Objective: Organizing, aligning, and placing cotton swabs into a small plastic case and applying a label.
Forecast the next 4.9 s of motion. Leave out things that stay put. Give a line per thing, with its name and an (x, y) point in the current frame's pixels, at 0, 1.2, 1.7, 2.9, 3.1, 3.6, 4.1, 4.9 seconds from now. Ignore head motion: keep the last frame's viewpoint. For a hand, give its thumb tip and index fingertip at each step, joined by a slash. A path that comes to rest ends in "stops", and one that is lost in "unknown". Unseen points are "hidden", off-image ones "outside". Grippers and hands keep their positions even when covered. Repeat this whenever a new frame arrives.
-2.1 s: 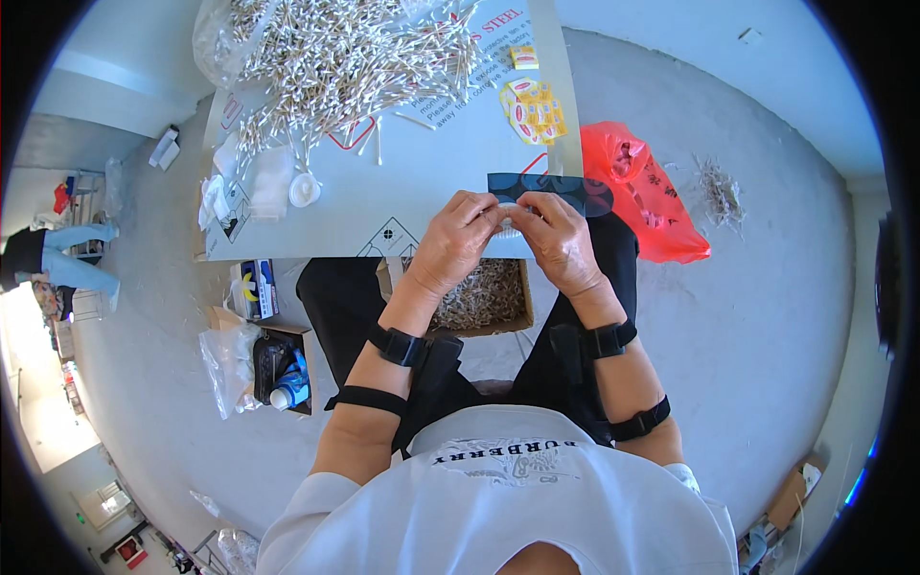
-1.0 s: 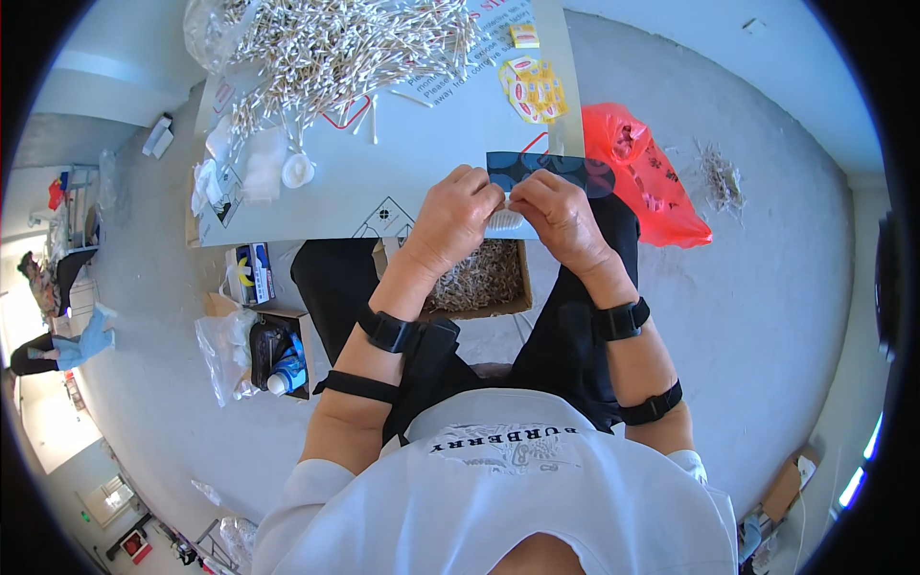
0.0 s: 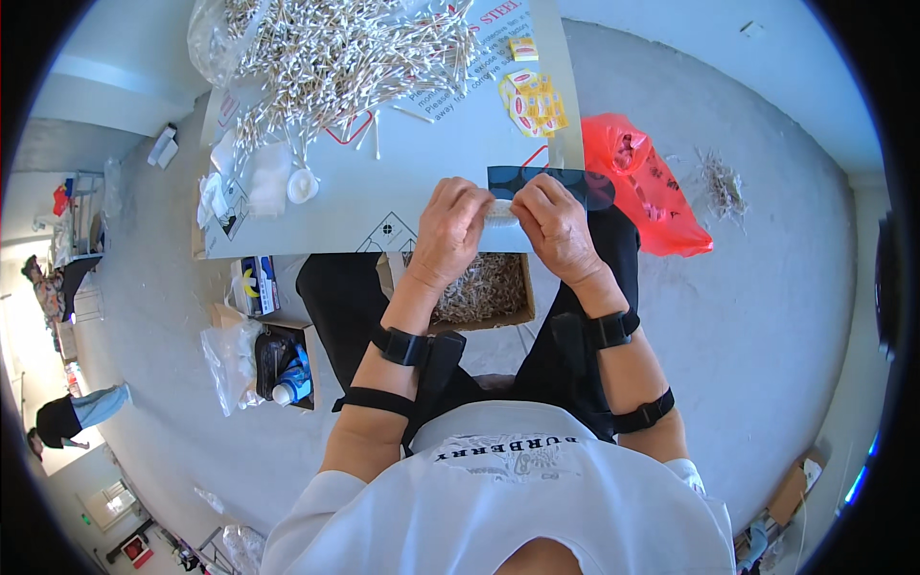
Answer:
small clear bag of cotton swabs: (500, 214) (502, 222) hidden (523, 262) (523, 265) (519, 255) (514, 254) (520, 245)
left hand: (485, 213)/(487, 205) (487, 222)/(482, 216) (492, 216)/(494, 213) (540, 278)/(529, 238) (543, 282)/(529, 243) (538, 275)/(530, 241) (540, 271)/(531, 246) (519, 263)/(524, 230)
right hand: (517, 211)/(525, 206) (520, 220)/(526, 218) (518, 222)/(519, 214) (525, 274)/(530, 241) (522, 279)/(528, 246) (518, 264)/(525, 239) (524, 265)/(522, 238) (525, 254)/(526, 222)

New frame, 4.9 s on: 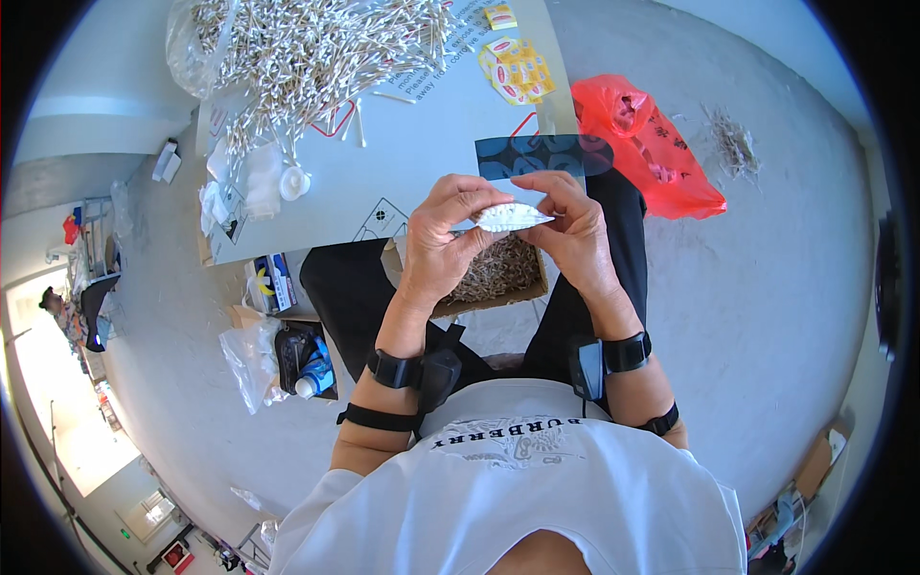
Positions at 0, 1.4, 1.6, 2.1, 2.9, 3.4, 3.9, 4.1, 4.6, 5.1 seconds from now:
small clear bag of cotton swabs: (510, 217) (511, 201) (513, 203) (502, 206) (499, 206) (506, 234) (512, 239) (515, 232) (519, 222) (516, 235)
left hand: (510, 237)/(511, 201) (503, 193)/(506, 189) (504, 197)/(506, 191) (496, 202)/(501, 190) (503, 213)/(500, 196) (504, 249)/(504, 218) (514, 248)/(510, 222) (518, 247)/(512, 219) (503, 228)/(503, 210) (498, 220)/(500, 216)
right hand: (517, 226)/(514, 193) (515, 211)/(507, 192) (514, 213)/(507, 193) (513, 197)/(503, 191) (508, 217)/(504, 195) (526, 247)/(517, 214) (530, 251)/(517, 222) (532, 244)/(524, 215) (513, 239)/(518, 211) (526, 225)/(530, 220)

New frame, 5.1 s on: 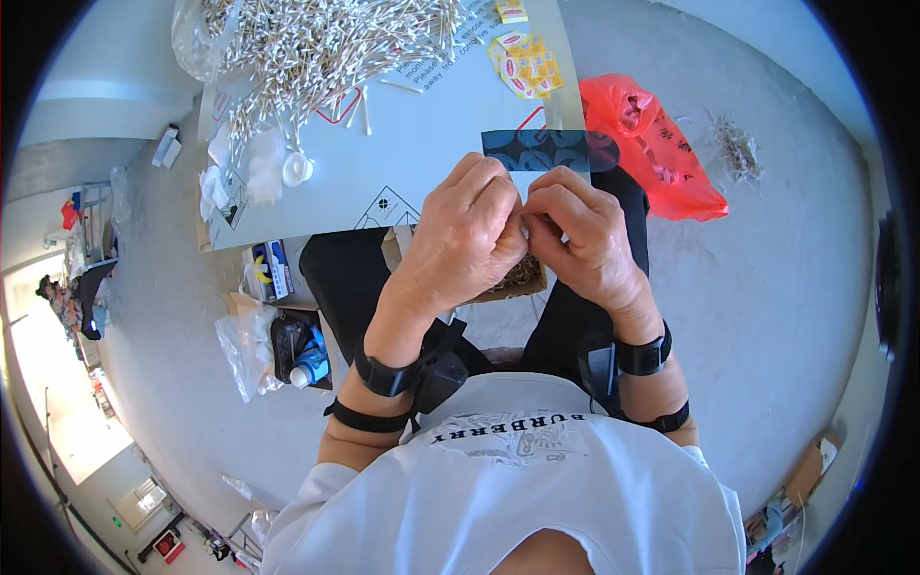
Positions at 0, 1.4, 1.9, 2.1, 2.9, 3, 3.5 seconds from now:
small clear bag of cotton swabs: (523, 227) (503, 248) (476, 214) (478, 190) (518, 227) (520, 224) (569, 179)
left hand: (505, 212)/(507, 207) (505, 202)/(491, 218) (449, 163)/(445, 186) (460, 169)/(451, 186) (536, 244)/(517, 206) (539, 239)/(525, 207) (505, 209)/(490, 167)
right hand: (532, 218)/(537, 213) (533, 209)/(532, 211) (551, 187)/(540, 209) (542, 198)/(528, 234) (510, 237)/(501, 203) (515, 233)/(505, 196) (573, 192)/(589, 200)

